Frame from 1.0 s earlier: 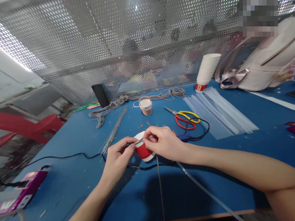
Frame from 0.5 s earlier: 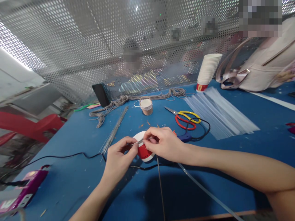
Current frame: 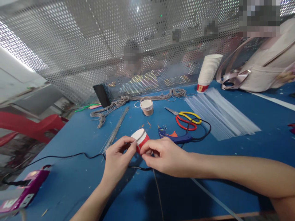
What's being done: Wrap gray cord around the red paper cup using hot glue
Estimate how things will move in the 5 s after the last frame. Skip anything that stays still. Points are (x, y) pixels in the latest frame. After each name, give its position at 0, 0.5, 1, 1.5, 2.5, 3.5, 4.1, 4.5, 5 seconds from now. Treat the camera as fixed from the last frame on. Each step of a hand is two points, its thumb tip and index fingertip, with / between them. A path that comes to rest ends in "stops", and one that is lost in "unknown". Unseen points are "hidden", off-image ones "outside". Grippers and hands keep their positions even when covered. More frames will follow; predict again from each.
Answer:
red paper cup: (142, 142) (141, 144) (143, 141) (144, 137) (146, 137) (149, 138) stops
gray cord strand: (157, 184) (144, 179) (146, 177) (147, 178) (150, 175) (153, 179) stops
blue hot glue gun: (175, 138) (175, 138) (165, 139) (165, 140) (175, 142) (171, 154) stops
left hand: (135, 143)/(138, 146) (134, 143)/(136, 146) (134, 140)/(135, 143) (136, 142)/(137, 139) (139, 143)/(141, 142) (143, 145)/(145, 144) stops
right hand: (145, 158)/(145, 161) (146, 150)/(143, 149) (172, 146)/(167, 144) (175, 141)/(168, 140) (180, 155)/(170, 148) (174, 162)/(173, 161) (174, 161)/(173, 159) stops

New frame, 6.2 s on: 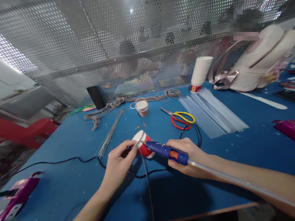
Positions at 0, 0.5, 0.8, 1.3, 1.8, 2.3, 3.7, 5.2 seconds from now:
gray cord strand: (148, 181) (148, 181) (148, 181) (148, 181) (147, 181) (143, 181) (162, 185) (163, 185)
blue hot glue gun: (167, 152) (168, 149) (168, 148) (168, 152) (169, 149) (164, 138) (180, 134) (180, 134)
right hand: (169, 160)/(171, 159) (172, 157)/(176, 158) (173, 156)/(176, 157) (172, 160)/(176, 159) (173, 156)/(176, 157) (173, 142)/(169, 139) (143, 143)/(143, 149) (145, 145)/(147, 148)

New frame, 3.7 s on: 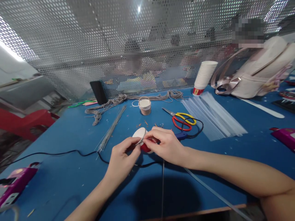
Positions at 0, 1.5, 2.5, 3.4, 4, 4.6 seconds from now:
red paper cup: (142, 140) (144, 145) (146, 150) (146, 150) (146, 151) (144, 149)
left hand: (140, 144)/(145, 143) (139, 145)/(142, 148) (140, 145)/(143, 149) (138, 145)/(141, 151) (137, 145)/(141, 148) (128, 137)/(135, 138)
right hand: (146, 140)/(145, 145) (148, 142)/(149, 145) (148, 141)/(149, 145) (148, 143)/(148, 145) (147, 143)/(141, 139) (148, 137)/(147, 138)

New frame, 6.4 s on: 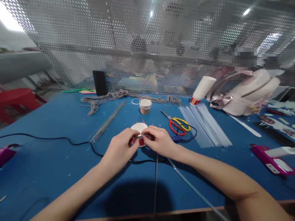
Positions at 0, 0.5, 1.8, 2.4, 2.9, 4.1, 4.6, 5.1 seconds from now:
red paper cup: (140, 134) (142, 135) (142, 137) (145, 142) (143, 133) (145, 133) (148, 134) (148, 131)
gray cord strand: (156, 179) (158, 178) (161, 182) (161, 182) (161, 185) (140, 173) stops
blue hot glue gun: (176, 139) (176, 139) (176, 139) (176, 139) (176, 139) (158, 139) (175, 144) (163, 157)
left hand: (138, 139)/(140, 139) (138, 136)/(139, 139) (137, 137)/(137, 141) (138, 139)/(140, 142) (138, 136)/(137, 138) (135, 135)/(136, 133) (140, 137)/(140, 136) (142, 136)/(140, 136)
right hand: (144, 137)/(141, 138) (145, 138)/(146, 135) (143, 144)/(141, 144) (147, 135)/(147, 140) (143, 151)/(140, 153) (170, 143)/(160, 136) (171, 148)/(170, 149) (163, 161)/(163, 158)

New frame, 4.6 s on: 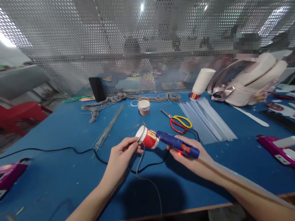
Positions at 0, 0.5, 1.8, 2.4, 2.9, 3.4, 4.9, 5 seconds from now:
blue hot glue gun: (176, 144) (166, 155) (164, 156) (165, 156) (165, 157) (164, 159) (167, 156) (167, 157)
right hand: (171, 150)/(170, 151) (165, 164)/(164, 161) (164, 162)/(165, 163) (164, 162)/(167, 164) (165, 163)/(167, 165) stops

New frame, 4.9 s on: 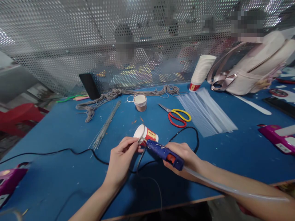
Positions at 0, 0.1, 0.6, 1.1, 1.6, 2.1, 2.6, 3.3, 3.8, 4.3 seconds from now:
red paper cup: (146, 135) (146, 135) (146, 136) (146, 137) (146, 138) (146, 138) (145, 140) (145, 140) (145, 138) (140, 128)
blue hot glue gun: (165, 154) (164, 155) (165, 155) (166, 153) (166, 154) (167, 153) (168, 149) (168, 149) (165, 132) (161, 125)
left hand: (140, 142)/(141, 141) (140, 142)/(141, 141) (138, 142)/(140, 142) (138, 143)/(141, 142) (138, 144)/(141, 143) (137, 144)/(140, 144) (137, 145)/(140, 143) (137, 145)/(140, 144) (136, 144)/(138, 140) (132, 140)/(135, 137)
right hand: (164, 159)/(167, 159) (165, 161)/(167, 160) (165, 159)/(167, 160) (165, 158)/(168, 160) (166, 159)/(169, 161) (165, 158)/(170, 160) (167, 155)/(170, 157) (167, 156)/(172, 159) (171, 136)/(170, 132) (161, 133)/(157, 132)

